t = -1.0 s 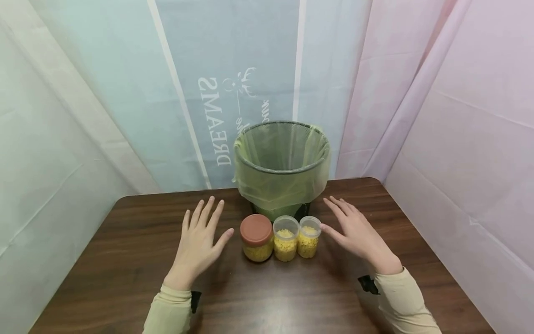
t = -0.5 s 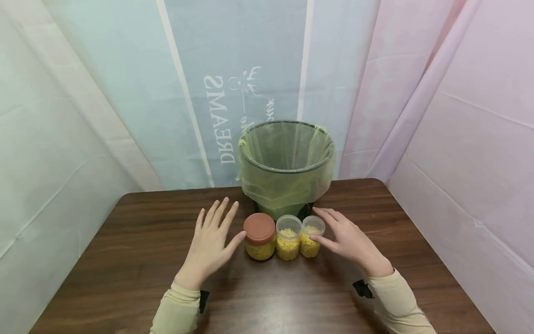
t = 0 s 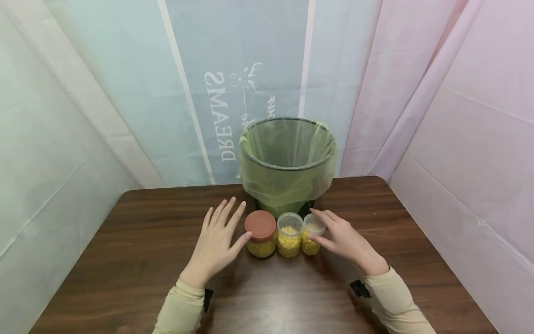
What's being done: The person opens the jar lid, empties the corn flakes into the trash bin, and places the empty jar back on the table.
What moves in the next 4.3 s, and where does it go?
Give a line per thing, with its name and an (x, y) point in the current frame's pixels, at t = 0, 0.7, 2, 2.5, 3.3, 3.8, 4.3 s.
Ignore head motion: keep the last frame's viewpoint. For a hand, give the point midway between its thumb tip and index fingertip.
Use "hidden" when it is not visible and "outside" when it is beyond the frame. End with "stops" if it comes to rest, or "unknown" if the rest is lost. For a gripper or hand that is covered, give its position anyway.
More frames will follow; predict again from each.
tall clear jar of corn flakes: (312, 238) (314, 236) (325, 222) (313, 221) (296, 219) (289, 222) (290, 223)
clear plastic jar lid: (315, 223) (319, 221) (338, 208) (333, 209) (317, 206) (310, 209) (310, 209)
left hand: (250, 220) (255, 220) (285, 221) (295, 226) (292, 225) stops
right hand: (314, 226) (318, 225) (336, 210) (330, 211) (315, 207) (306, 209) (306, 207)

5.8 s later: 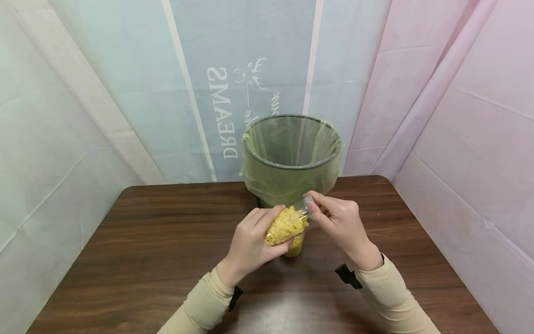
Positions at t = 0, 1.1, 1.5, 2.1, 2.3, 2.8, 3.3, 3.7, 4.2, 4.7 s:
right hand: (312, 203) (310, 209) (312, 206) (321, 190) (317, 195) (315, 202) (317, 209) (319, 200) (319, 194) (316, 200)

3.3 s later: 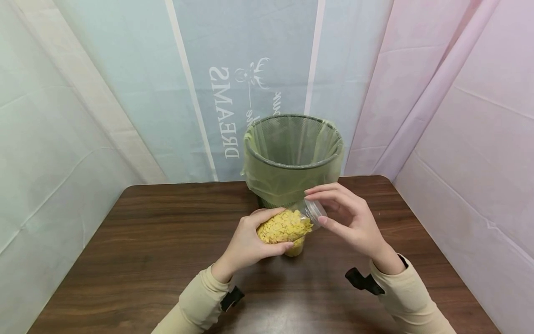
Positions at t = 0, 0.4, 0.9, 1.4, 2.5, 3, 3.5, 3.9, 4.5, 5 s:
tall clear jar of corn flakes: (289, 225) (291, 223) (293, 220) (293, 221) (291, 220) (289, 218) (291, 220) (293, 222) (286, 218) (272, 212)
clear plastic jar lid: (316, 212) (317, 210) (317, 207) (318, 208) (315, 205) (314, 202) (317, 204) (319, 202) (331, 199) (339, 201)
left hand: (294, 230) (296, 230) (297, 225) (297, 226) (295, 226) (294, 223) (295, 227) (297, 231) (292, 228) (280, 222)
right hand: (319, 208) (321, 199) (320, 193) (318, 199) (321, 193) (316, 198) (316, 200) (322, 197) (334, 198) (341, 199)

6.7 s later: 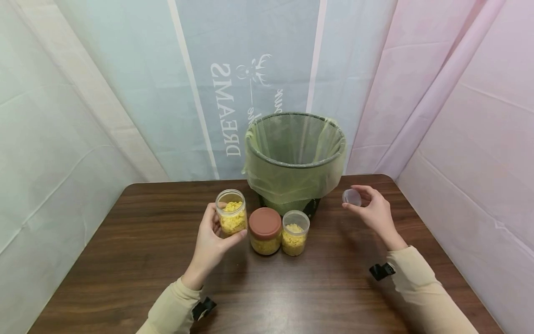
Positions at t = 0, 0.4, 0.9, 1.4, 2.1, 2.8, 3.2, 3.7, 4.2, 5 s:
tall clear jar of corn flakes: (232, 213) (224, 212) (221, 214) (209, 213) (194, 206) (193, 212) (198, 214) (197, 214) (196, 213) (197, 205)
clear plastic jar lid: (352, 198) (354, 200) (355, 198) (351, 193) stops
left hand: (241, 221) (232, 220) (229, 222) (218, 221) (202, 214) (201, 221) (205, 223) unknown
right hand: (354, 196) (357, 198) (358, 197) (356, 192) (353, 189) (356, 188) (356, 186) (355, 188) (355, 189) (357, 183)

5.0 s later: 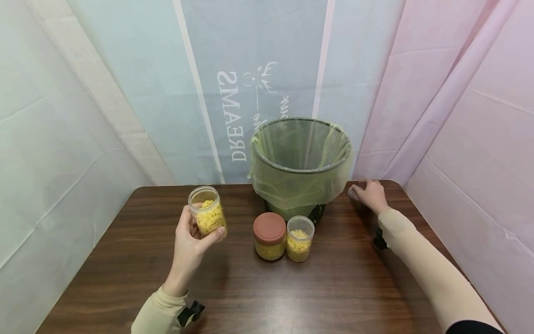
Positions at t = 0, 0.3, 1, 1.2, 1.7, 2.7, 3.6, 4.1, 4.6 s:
tall clear jar of corn flakes: (208, 212) (210, 209) (216, 201) (219, 198) (223, 188) (233, 160) (240, 151) (242, 148) (245, 143)
left hand: (217, 220) (219, 215) (225, 206) (227, 203) (231, 192) (240, 167) (244, 155) (243, 151) (246, 144)
right hand: (363, 186) (364, 185) (365, 185) (365, 183) (365, 174) (349, 155) stops

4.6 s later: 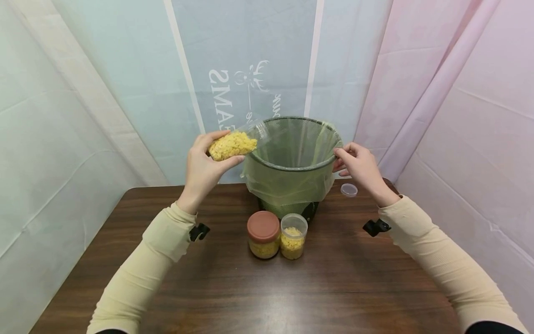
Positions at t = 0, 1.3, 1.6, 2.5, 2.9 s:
tall clear jar of corn flakes: (238, 142) (250, 136) stops
left hand: (239, 143) (242, 133) (244, 131) (243, 127) (242, 124)

